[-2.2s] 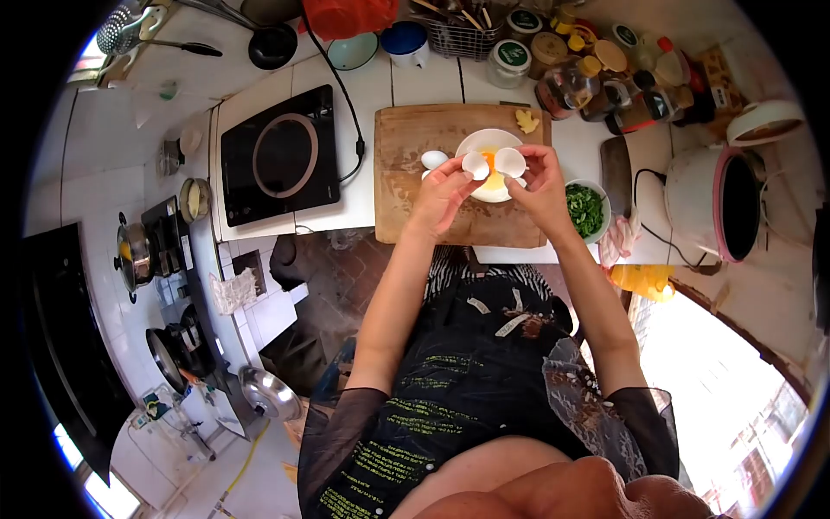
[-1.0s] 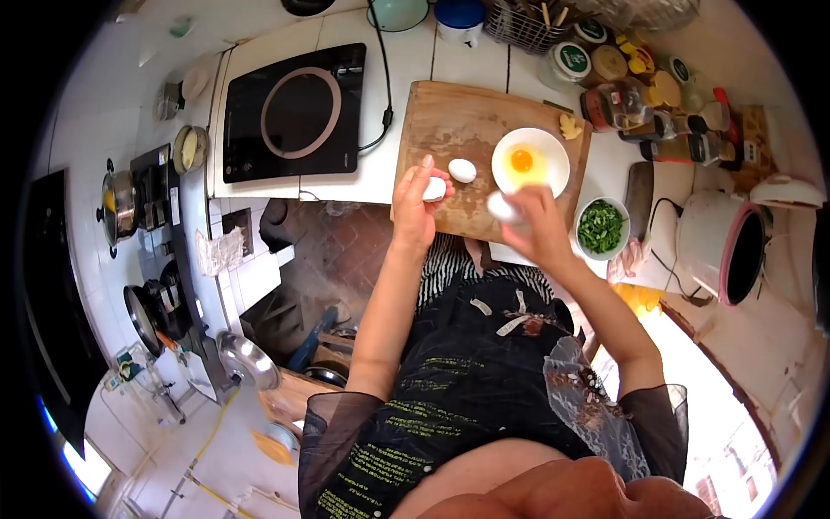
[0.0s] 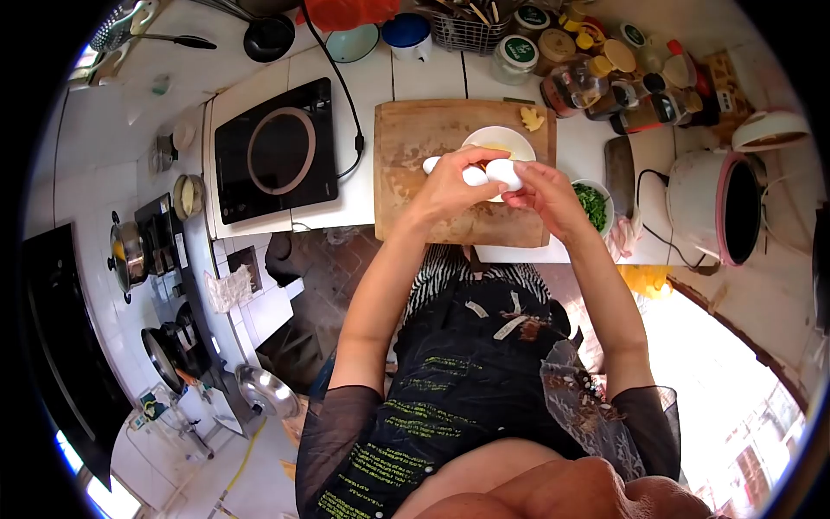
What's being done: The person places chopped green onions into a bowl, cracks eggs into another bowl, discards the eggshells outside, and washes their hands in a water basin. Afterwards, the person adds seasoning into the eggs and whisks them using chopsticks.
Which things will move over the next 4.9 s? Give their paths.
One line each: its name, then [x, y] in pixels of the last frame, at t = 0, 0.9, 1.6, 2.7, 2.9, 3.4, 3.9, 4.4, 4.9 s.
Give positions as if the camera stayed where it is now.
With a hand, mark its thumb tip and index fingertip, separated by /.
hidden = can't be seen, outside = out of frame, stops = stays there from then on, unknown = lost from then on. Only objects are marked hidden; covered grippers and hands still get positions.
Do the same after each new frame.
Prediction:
white cracked eggshell: [475, 175] [466, 168] [470, 164] hidden hidden [467, 178] [471, 192] [428, 220] [385, 227]
white egg: [503, 173] [496, 166] [496, 156] [522, 155] [524, 156] [502, 168] [492, 165] [425, 217] [383, 227]
left hand: [504, 184]/[506, 159] [495, 178]/[493, 158] [493, 169]/[490, 146] [483, 165]/[518, 143] [486, 166]/[521, 143] [485, 182]/[485, 158] [472, 163]/[485, 157] [405, 189]/[430, 191] [366, 213]/[383, 209]
right hand: [518, 168]/[504, 168] [504, 176]/[504, 159] [503, 168]/[502, 143] [544, 175]/[535, 141] [545, 178]/[537, 143] [521, 176]/[519, 152] [499, 174]/[501, 151] [434, 228]/[423, 202] [433, 181]/[418, 166]

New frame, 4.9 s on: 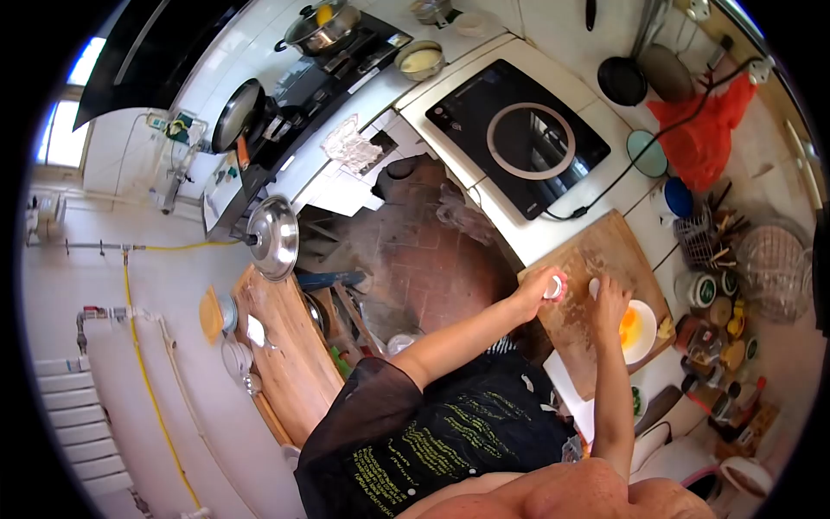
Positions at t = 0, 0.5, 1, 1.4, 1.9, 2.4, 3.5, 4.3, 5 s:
white cracked eggshell: [552, 288] [606, 331] [623, 349] [641, 347] [645, 320] [644, 318] hidden hidden hidden
white egg: [552, 287] [606, 331] [623, 349] [641, 347] [645, 320] [644, 318] hidden hidden hidden
white egg: [595, 288] [621, 375] [617, 381] [651, 367] [657, 341] [656, 334] [676, 356] [682, 363] [671, 350]
left hand: [555, 266]/[564, 278] [624, 317]/[619, 323] [642, 341]/[637, 342] [647, 372]/[659, 357] [653, 345]/[655, 331] [646, 340]/[653, 323] [660, 346]/[680, 345] [667, 351]/[688, 352] [657, 342]/[675, 333]
right hand: [595, 296]/[602, 279] [612, 379]/[632, 372] [606, 383]/[623, 380] [658, 372]/[646, 359] [659, 350]/[661, 338] [651, 343]/[660, 330] [669, 375]/[684, 360] [674, 381]/[690, 367] [663, 365]/[684, 351]

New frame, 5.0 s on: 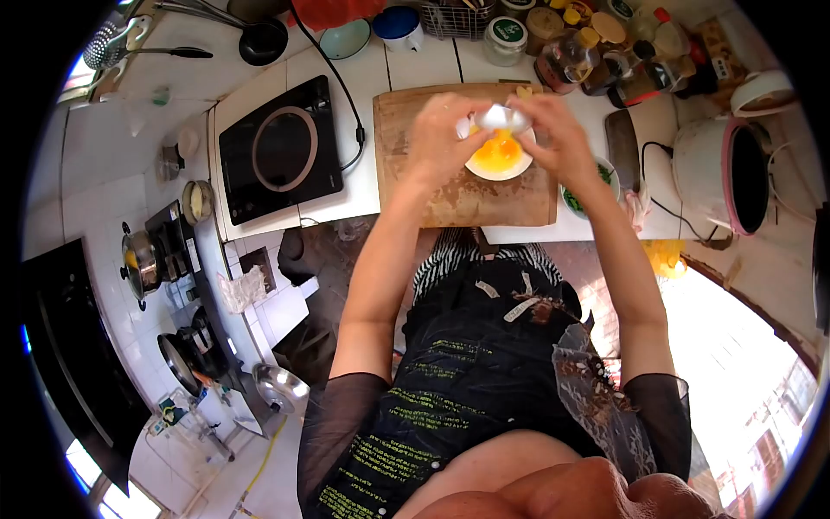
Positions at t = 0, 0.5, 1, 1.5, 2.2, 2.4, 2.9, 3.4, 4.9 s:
white cracked eggshell: hidden [461, 158] [538, 196] hidden hidden hidden hidden hidden hidden
white egg: [501, 119] [499, 128] [533, 162] [644, 271] [663, 363] [658, 384] [665, 400] [679, 411] [623, 450]
bamboo door curtain: [733, 363] [733, 363] [733, 363] [733, 363] [733, 363] [733, 363] [766, 412] [760, 432] hidden
left hand: [485, 132]/[486, 104] [471, 135]/[477, 128] [550, 168]/[552, 167] [715, 328]/[708, 334] [725, 414]/[719, 415] [715, 434]/[711, 434] [709, 445]/[701, 444] [710, 456]/[706, 451] [657, 479]/[651, 479]
right hand: [522, 136]/[516, 101] [508, 131]/[517, 107] [563, 188]/[571, 163] [697, 350]/[712, 343] [718, 413]/[718, 416] [710, 430]/[709, 434] [706, 445]/[703, 450] [714, 451]/[709, 456] [652, 482]/[648, 483]

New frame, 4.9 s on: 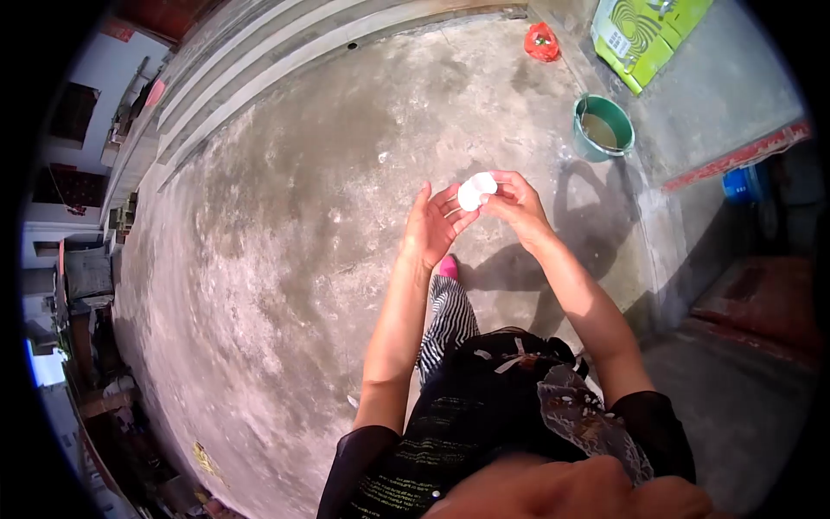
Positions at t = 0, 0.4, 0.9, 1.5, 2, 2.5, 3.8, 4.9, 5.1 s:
white egg: [476, 191] [534, 122] [542, 54] [549, 32] [549, 32] hidden hidden hidden hidden
left hand: [426, 181]/[462, 187] [487, 26]/[513, 42] outside outside outside [723, 148]/[708, 169] outside outside outside
right hand: [483, 197]/[488, 176] [526, 40]/[535, 37] outside outside outside [657, 223]/[657, 219] outside outside outside

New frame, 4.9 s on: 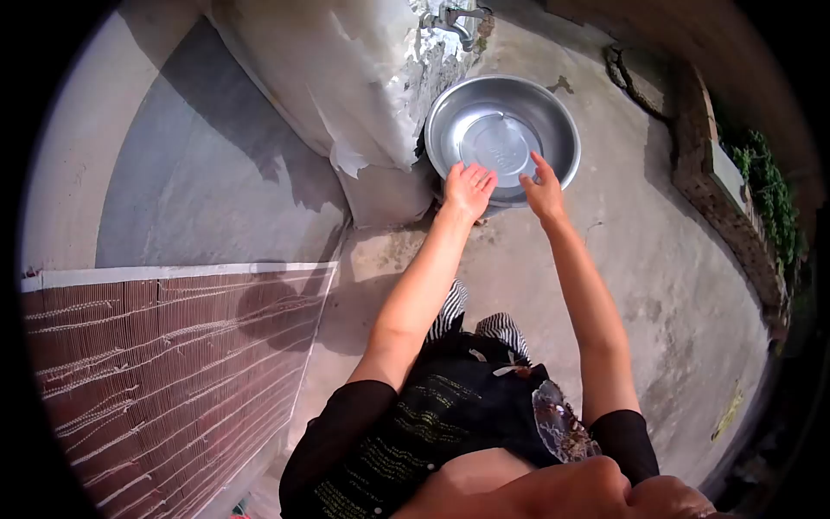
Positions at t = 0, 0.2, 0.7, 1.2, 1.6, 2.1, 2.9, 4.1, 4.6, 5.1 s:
left hand: [459, 159]/[477, 161] [454, 145]/[469, 152] [460, 134]/[466, 130] [470, 127]/[478, 130] [460, 133]/[470, 140] [481, 143]/[472, 144] [474, 121]/[482, 111] [497, 155]/[478, 144] [493, 118]/[475, 121] [450, 155]/[435, 139]
right hand: [516, 169]/[527, 150] [490, 147]/[487, 135] [479, 130]/[463, 130] [470, 130]/[464, 134] [463, 136]/[459, 136] [478, 144]/[478, 155] [473, 110]/[464, 120] [505, 125]/[498, 124] [512, 110]/[501, 114] [486, 123]/[476, 131]

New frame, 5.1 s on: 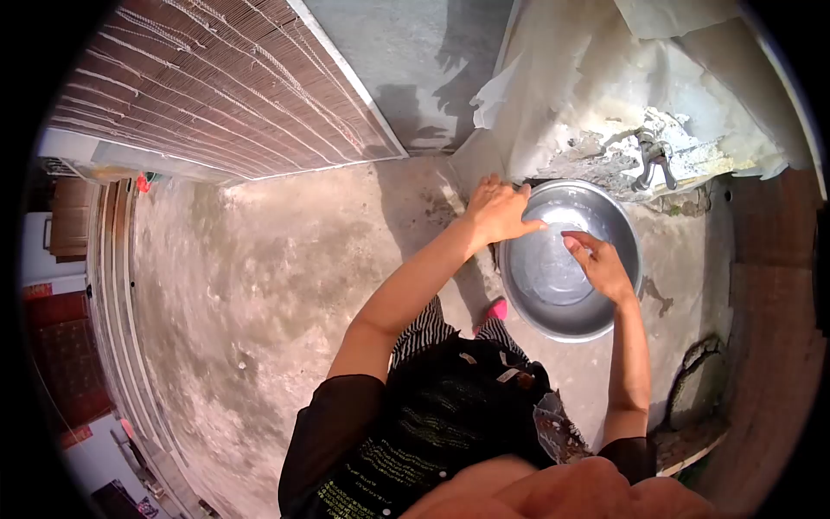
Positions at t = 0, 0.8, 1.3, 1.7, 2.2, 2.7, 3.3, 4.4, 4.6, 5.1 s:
bamboo door curtain: [227, 91] [225, 72] [128, 249] [114, 228] [116, 155] hidden hidden hidden hidden hidden
left hand: [540, 223]/[551, 203] [329, 158]/[322, 143] [235, 279]/[211, 298] [183, 332]/[181, 355] [223, 98]/[230, 100] outside outside outside outside outside
right hand: [582, 246]/[571, 239] [312, 67]/[309, 47] [156, 299]/[131, 303] [169, 195]/[157, 192] [252, 37]/[257, 33] outside outside outside outside outside

